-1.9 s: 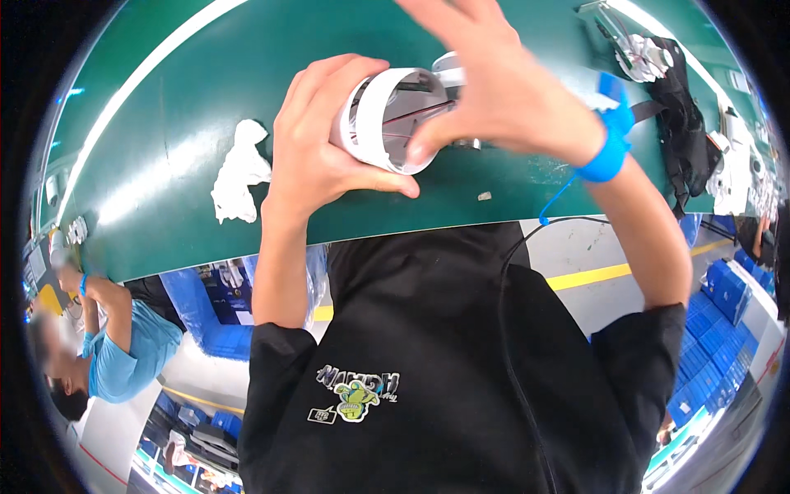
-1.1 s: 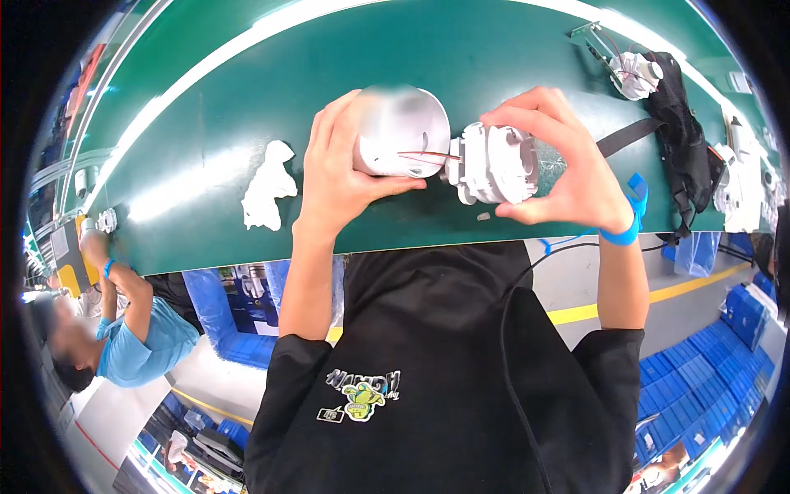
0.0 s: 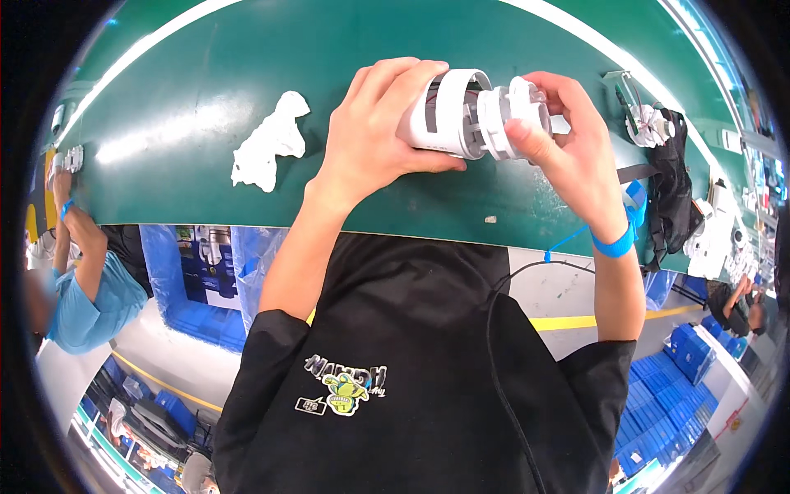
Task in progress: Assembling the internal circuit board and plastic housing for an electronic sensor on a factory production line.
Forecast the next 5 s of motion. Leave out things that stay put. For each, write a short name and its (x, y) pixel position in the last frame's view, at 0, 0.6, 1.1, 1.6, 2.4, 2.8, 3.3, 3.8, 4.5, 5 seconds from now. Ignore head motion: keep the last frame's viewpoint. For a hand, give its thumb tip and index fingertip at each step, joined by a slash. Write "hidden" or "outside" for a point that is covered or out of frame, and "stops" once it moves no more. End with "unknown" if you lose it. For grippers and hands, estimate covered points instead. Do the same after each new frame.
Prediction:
white cylindrical slotted housing: (442, 112) (455, 120) (451, 118) (438, 113) (430, 103) (431, 100) (427, 95) (421, 106) (398, 125) (427, 170)
white ribbed inner motor assembly: (509, 120) (508, 121) (504, 120) (490, 131) (484, 111) (481, 106) (484, 102) (478, 115) (446, 128) (469, 202)
left hand: (452, 156)/(448, 70) (461, 155)/(456, 79) (466, 146)/(438, 79) (452, 124)/(422, 68) (448, 117)/(411, 60) (445, 115)/(410, 56) (446, 110)/(406, 53) (444, 119)/(401, 62) (440, 144)/(391, 85) (442, 189)/(429, 152)
right hand: (496, 136)/(526, 83) (496, 107)/(516, 92) (474, 129)/(509, 87) (465, 159)/(514, 88) (460, 141)/(508, 73) (446, 129)/(499, 70) (454, 130)/(513, 73) (428, 157)/(502, 69) (446, 184)/(464, 90) (497, 201)/(513, 181)

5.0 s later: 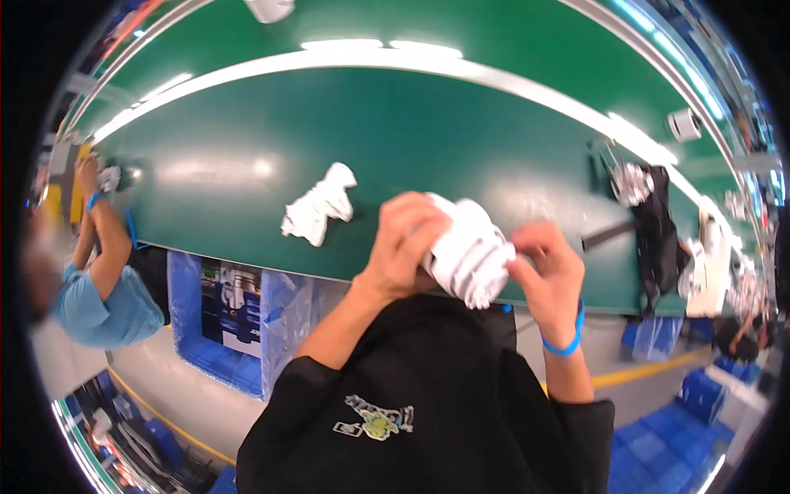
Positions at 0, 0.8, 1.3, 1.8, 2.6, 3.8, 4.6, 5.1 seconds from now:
white cylindrical slotted housing: (447, 237) (455, 245) (477, 250) (502, 281) (528, 240) (508, 294) (511, 300) (516, 318)
white ribbed inner motor assembly: (479, 263) (492, 254) (494, 212) (489, 264) (545, 183) (512, 247) (506, 260) (517, 274)
left hand: (458, 253)/(449, 222) (493, 259)/(459, 218) (492, 269)/(450, 196) (503, 316)/(546, 240) (509, 300)/(542, 168) (515, 261)/(525, 217) (509, 285)/(554, 259) (523, 304)/(555, 272)
right hand: (501, 262)/(513, 245) (515, 228)/(523, 225) (469, 290)/(496, 187) (468, 302)/(504, 217) (570, 213)/(532, 169) (496, 325)/(514, 227) (499, 323)/(512, 233) (536, 333)/(494, 246)

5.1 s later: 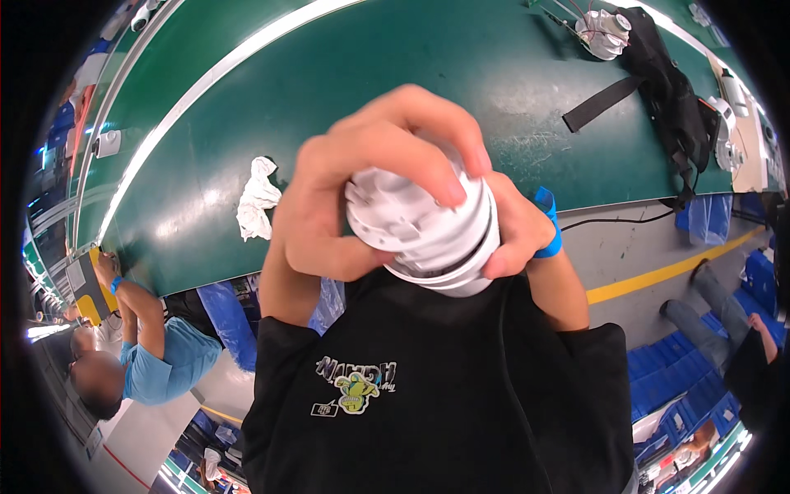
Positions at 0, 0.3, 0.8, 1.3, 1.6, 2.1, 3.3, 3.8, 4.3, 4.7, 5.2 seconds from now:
white cylindrical slotted housing: (459, 262) (469, 261) (468, 269) (458, 255) (454, 288) (448, 282) (476, 174) (440, 28) outside outside outside
white ribbed inner motor assembly: (413, 212) (418, 214) (424, 240) (426, 192) (412, 228) (411, 243) (476, 104) hidden hidden hidden hidden
white cylindrical slotted housing: outside outside outside outside outside outside outside outside outside outside (450, 34)
left hand: (400, 267)/(438, 201) (450, 281)/(462, 202) (428, 295)/(472, 236) (436, 195)/(461, 166) (411, 255)/(456, 218) (415, 254)/(477, 208) (476, 230)/(468, 96) (468, 61)/outside outside outside (434, 101)/(396, 20)
right hand: (488, 280)/(410, 175) (482, 275)/(414, 172) (479, 275)/(416, 186) (497, 197)/(400, 185) (486, 228)/(392, 216) (449, 288)/(409, 213) (510, 121)/(480, 96) (502, 18)/(450, 20) (459, 46)/(442, 37) (449, 41)/(431, 36) (457, 42)/(447, 11)

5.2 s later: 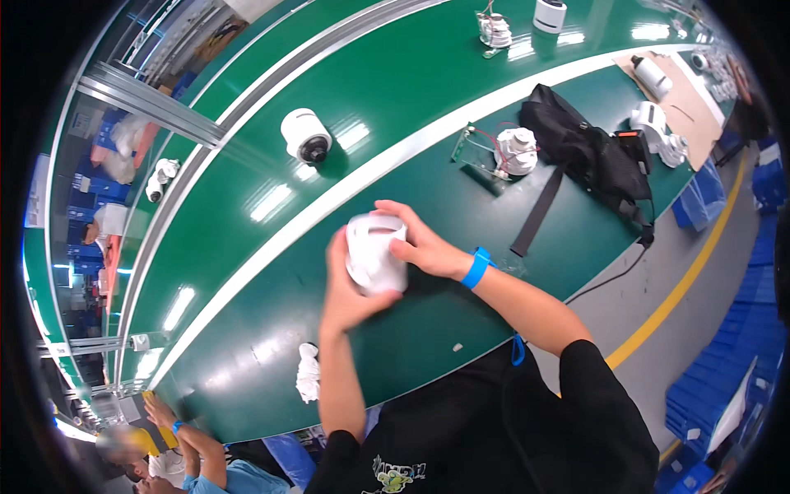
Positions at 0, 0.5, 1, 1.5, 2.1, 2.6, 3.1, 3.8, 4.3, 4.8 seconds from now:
white cylindrical slotted housing: (375, 253) (359, 308) (364, 317) (392, 333) (394, 337) (396, 333) (389, 325) (381, 328) stops
white ribbed inner motor assembly: (516, 151) (513, 157) (511, 164) (441, 281) (452, 361) hidden hidden hidden hidden (408, 310)
green circuit board with buttons: (484, 178) (487, 173) (489, 167) (438, 296) (428, 327) (412, 319) (405, 308) (399, 319) (386, 321) (379, 328)
left hand: (394, 291)/(343, 228) (370, 317)/(327, 284) (391, 323)/(338, 281) (415, 340)/(368, 302) (415, 350)/(364, 316) (416, 336)/(370, 316) (399, 327)/(376, 309) (393, 330)/(363, 314) (398, 336)/(380, 316) (396, 354)/(386, 295)
right hand: (387, 248)/(377, 203) (460, 149)/(449, 141) (476, 144)/(475, 141) (455, 295)/(439, 274) (432, 338)/(427, 313) (418, 335)/(417, 312) (409, 319)/(410, 305) (411, 326)/(413, 314) (391, 334)/(388, 325) (404, 260)/(401, 235)

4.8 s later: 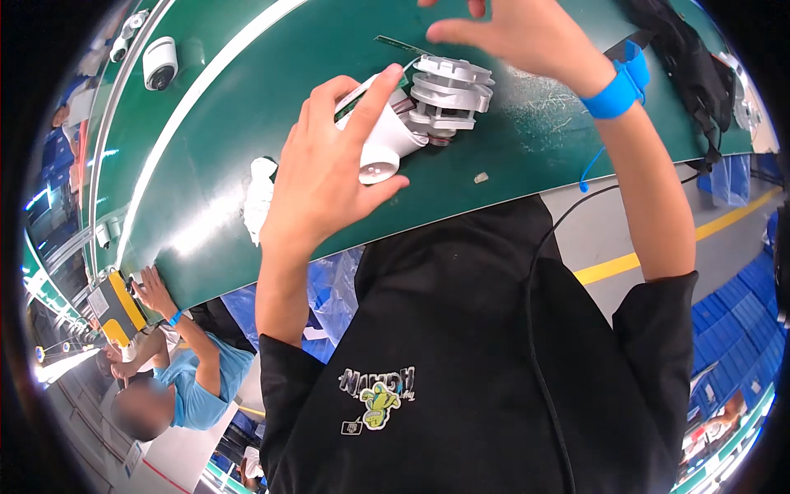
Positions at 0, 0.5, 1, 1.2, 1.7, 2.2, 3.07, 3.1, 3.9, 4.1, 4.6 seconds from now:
white cylindrical slotted housing: (383, 133) (382, 148) (385, 164) (387, 169) (434, 252) (450, 183) (394, 137) (392, 138) (390, 145) (393, 151) (399, 153)
white ribbed inner motor assembly: (447, 96) (447, 96) (447, 96) (447, 96) (483, 178) (479, 103) stops
green circuit board with buttons: (377, 130) (364, 142) (352, 152) (371, 158) (428, 182) (409, 150) (379, 105) (375, 105) (349, 138) (357, 144) (362, 140)
green circuit board with connectors: (401, 46) (380, 45) (468, 95) (420, 53) (368, 119) (362, 51) (474, 109) (474, 113) (451, 107) (446, 117) (451, 132)
left hand: (393, 177)/(403, 72) (389, 191)/(393, 94) (387, 194)/(404, 121) (393, 203)/(397, 110) (432, 253)/(440, 165) (491, 249)/(405, 113) (414, 180)/(374, 76) (413, 182)/(363, 72) (392, 191)/(397, 96) (390, 197)/(403, 107) (398, 193)/(412, 109)
right hand: (440, 31)/(440, 3) (366, 62)/(361, 58) (454, 108)/(452, 73) (394, 75)/(404, 45) (371, 130)/(374, 114) (402, 80)/(386, 53) (494, 127)/(490, 99) (494, 137)/(487, 109) (476, 98)/(465, 92) (471, 109)/(464, 102) (473, 127)/(463, 130)

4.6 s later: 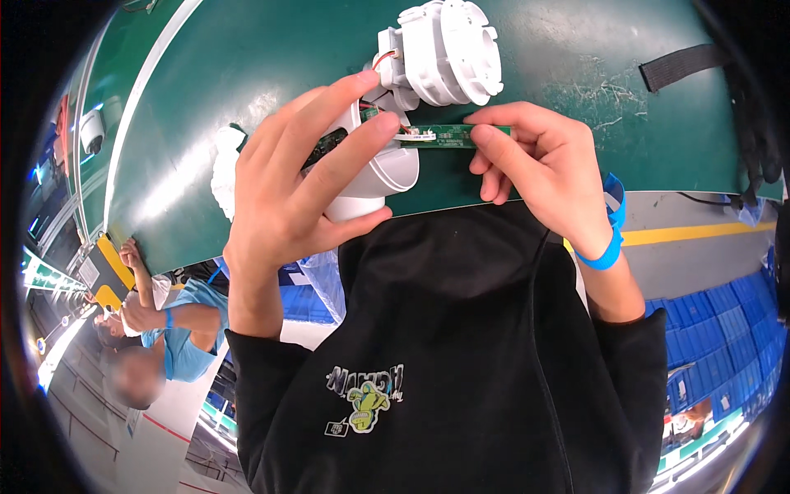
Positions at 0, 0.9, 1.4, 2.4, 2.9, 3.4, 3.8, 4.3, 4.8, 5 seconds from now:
white cylindrical slotted housing: (374, 163) (385, 170) (388, 184) (406, 190) (426, 194) (437, 196) (440, 195) (450, 184) (563, 228) (633, 265)
green circuit board with buttons: (327, 146) (339, 151) (346, 171) (357, 175) (374, 177) (384, 187) (390, 178) (399, 169) (532, 206) (613, 257)
green circuit board with connectors: (447, 136) (461, 149) (452, 158) (490, 172) (501, 178) (503, 181) (510, 174) (513, 160) (571, 198) (648, 242)
left hand: (374, 201)/(392, 115) (377, 208)/(412, 126) (383, 216)/(417, 155) (390, 211)/(438, 163) (408, 213)/(459, 166) (427, 209)/(470, 177) (429, 211)/(471, 171) (430, 205)/(484, 160) (533, 243)/(612, 204) (602, 278)/(677, 263)
right hand: (478, 131)/(465, 129) (492, 150)/(481, 149) (480, 162)/(473, 161) (514, 179)/(507, 170) (523, 188)/(518, 187) (526, 192)/(520, 189) (539, 184)/(532, 187) (544, 164)/(534, 161) (582, 205)/(568, 197) (684, 239)/(647, 213)

